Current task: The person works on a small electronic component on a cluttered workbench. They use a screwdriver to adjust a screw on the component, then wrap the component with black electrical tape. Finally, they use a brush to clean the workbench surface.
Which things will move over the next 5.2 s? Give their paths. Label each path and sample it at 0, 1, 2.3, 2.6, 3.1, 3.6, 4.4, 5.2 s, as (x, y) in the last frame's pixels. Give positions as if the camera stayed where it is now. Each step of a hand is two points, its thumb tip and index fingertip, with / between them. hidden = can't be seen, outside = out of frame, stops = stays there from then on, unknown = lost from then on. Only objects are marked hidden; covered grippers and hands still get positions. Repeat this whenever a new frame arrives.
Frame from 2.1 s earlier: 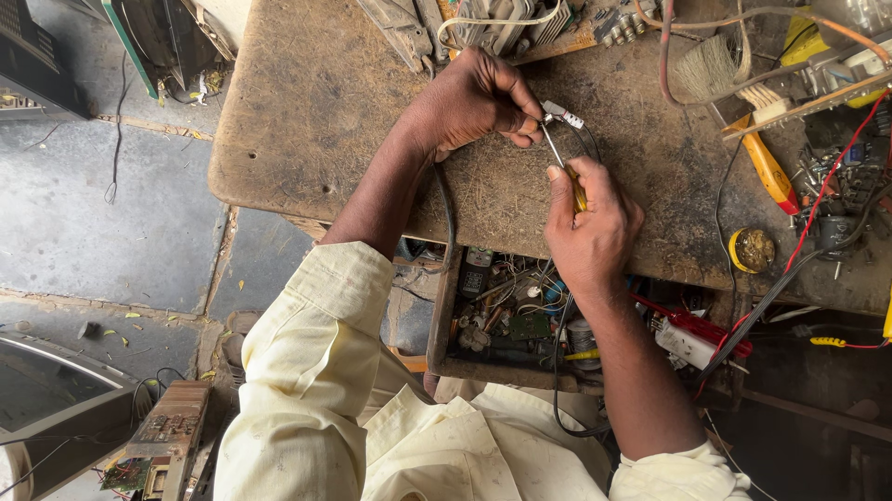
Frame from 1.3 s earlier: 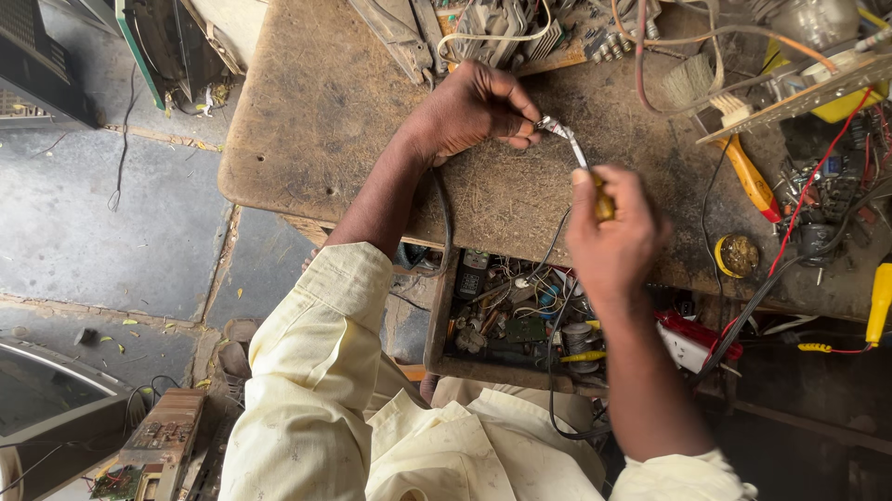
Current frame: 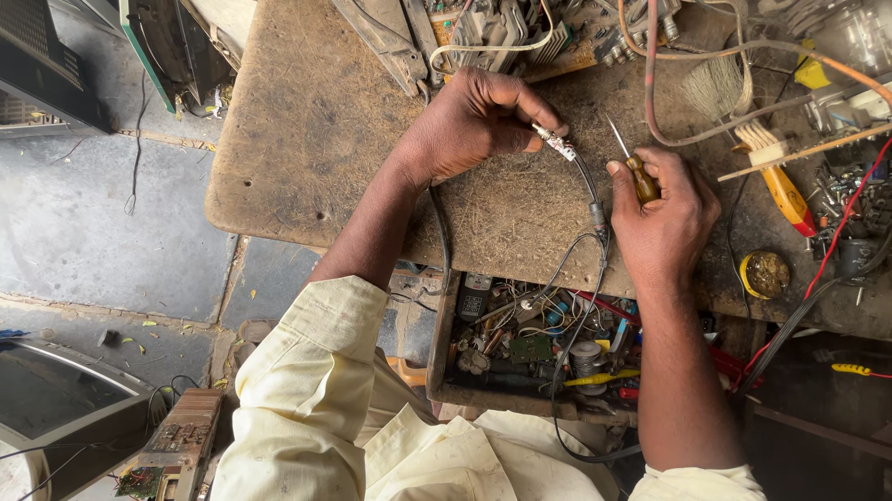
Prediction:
small yellow-handled screwdriver: (638, 173) (636, 171) (630, 165) (609, 140) stops
left hand: (542, 142)/(560, 126) (543, 141)/(560, 123) (539, 123)/(551, 107) (539, 115)/(548, 99) (539, 111)/(549, 94) (542, 127)/(551, 110) (543, 125)/(552, 112) (549, 137)/(554, 121)
right hand: (614, 167)/(640, 154) (614, 170)/(639, 156) (652, 163)/(668, 143) (605, 202)/(619, 190) (582, 182)/(599, 150) (575, 159)/(593, 133) (578, 159)/(586, 134) (588, 164)/(602, 139)

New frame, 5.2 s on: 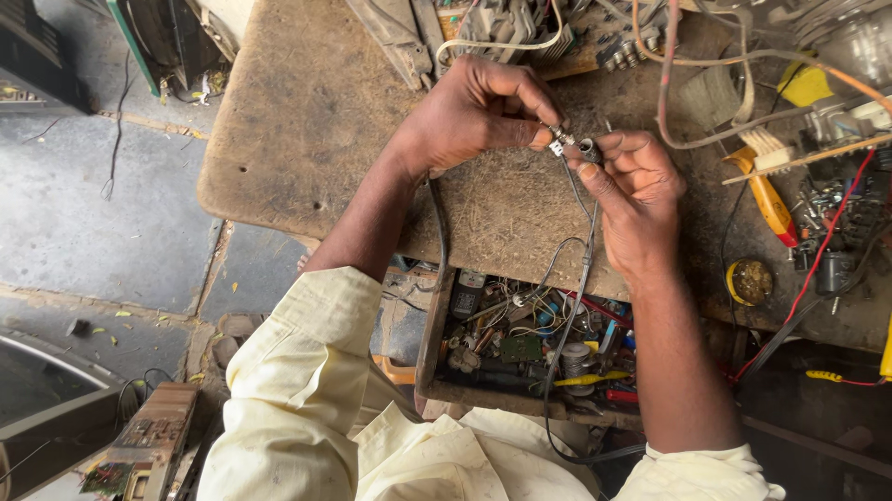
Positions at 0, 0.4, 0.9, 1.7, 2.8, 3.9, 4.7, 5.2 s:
left hand: (549, 138)/(556, 122) (548, 145)/(558, 129) (550, 146)/(556, 131) (548, 147)/(552, 134) (549, 149)/(556, 140) (550, 146)/(554, 142) (544, 147)/(564, 120) (543, 151)/(565, 119)
right hand: (585, 167)/(600, 143) (588, 167)/(593, 145) (583, 167)/(592, 145) (575, 169)/(583, 145) (566, 168)/(576, 157) (570, 163)/(581, 160) (568, 164)/(583, 137) (571, 162)/(585, 141)

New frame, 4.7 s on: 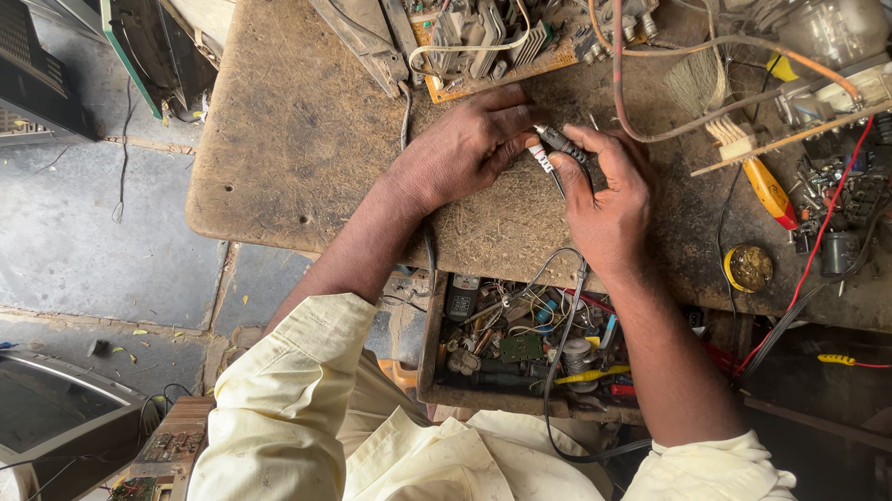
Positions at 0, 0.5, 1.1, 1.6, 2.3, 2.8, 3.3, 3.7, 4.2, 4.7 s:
left hand: (529, 145)/(548, 116) (529, 148)/(548, 115) (534, 149)/(551, 112) (523, 156)/(547, 119) (529, 151)/(548, 116) (539, 145)/(554, 107) (529, 150)/(553, 103) (530, 144)/(548, 109) (531, 150)/(546, 116) (550, 136)/(559, 100)
right hand: (554, 160)/(567, 132) (557, 157)/(569, 136) (555, 152)/(572, 132) (556, 151)/(567, 143) (555, 149)/(569, 141) (563, 144)/(573, 128) (561, 152)/(571, 124) (554, 149)/(569, 130) (555, 149)/(567, 142) (578, 141)/(584, 126)

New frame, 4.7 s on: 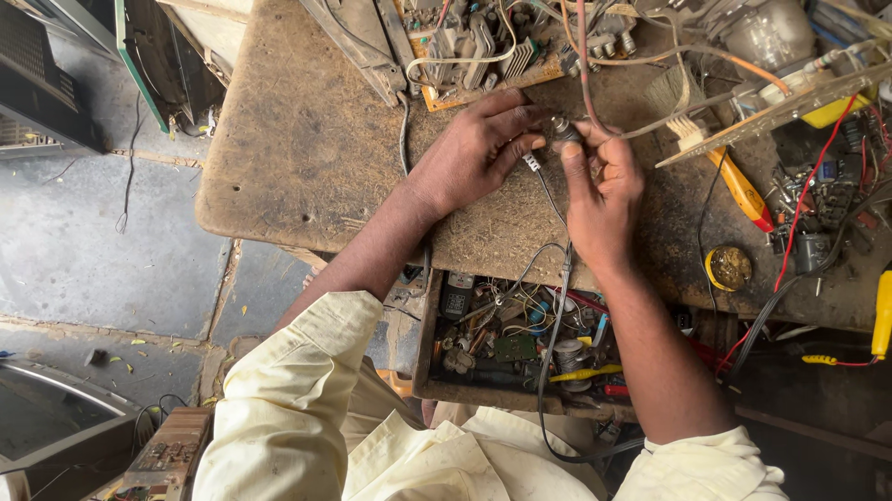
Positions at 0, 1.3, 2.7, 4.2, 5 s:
audio cable with white and black plugs: (548, 191) (546, 191) (552, 194) (616, 177) (608, 202)
left hand: (538, 143)/(546, 110) (519, 95)/(498, 94) (535, 133)/(500, 120) (511, 108)/(490, 107) (516, 112)/(495, 114)
right hand: (565, 148)/(571, 135) (583, 141)/(600, 114) (548, 183)/(578, 172) (611, 104)/(649, 102) (607, 96)/(620, 103)

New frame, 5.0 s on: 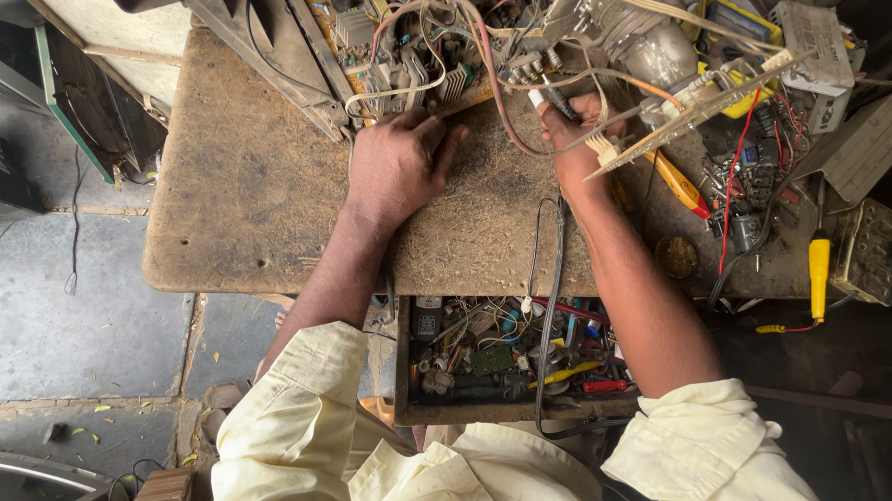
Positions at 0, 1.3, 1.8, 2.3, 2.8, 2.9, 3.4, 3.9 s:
audio cable with white and black plugs: (562, 206) (558, 225) (558, 251) (558, 251) (558, 241) (558, 241) (553, 236) (559, 214)
left hand: (460, 133)/(440, 137) (458, 135)/(439, 138) (458, 139)/(440, 139) (459, 139)/(441, 141) (466, 144)/(443, 148) (468, 145)/(443, 151) (466, 147)/(442, 152) (450, 150)/(437, 152)
right hand: (546, 106)/(558, 112) (557, 108)/(572, 93) (533, 129)/(547, 121) (532, 129)/(544, 125) (535, 116)/(537, 112) (536, 114)/(536, 115) (526, 118)/(531, 110) (559, 100)/(573, 97)

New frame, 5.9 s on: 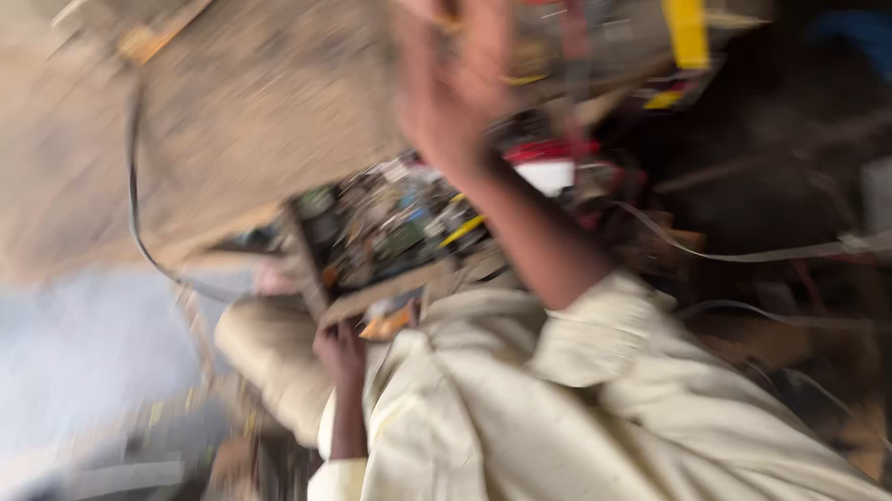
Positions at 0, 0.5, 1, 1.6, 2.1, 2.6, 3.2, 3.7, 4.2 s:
black power cord: (137, 230) (68, 495) outside (4, 473) (88, 334) (11, 327) stops
left hand: (343, 307)/(343, 304) outside (421, 372)/(430, 350) (178, 385)/(230, 369) (286, 338)/(304, 326) (254, 334)/(251, 346) (119, 177)/(7, 195) (178, 133)/(94, 135) (158, 117)/(124, 137)
right hand: (399, 20)/outside (366, 370)/(362, 356) (315, 339)/(280, 310) (408, 306)/(408, 298) (445, 210)/(448, 201) (482, 246)/(487, 231) (537, 36)/(539, 20) outside outside

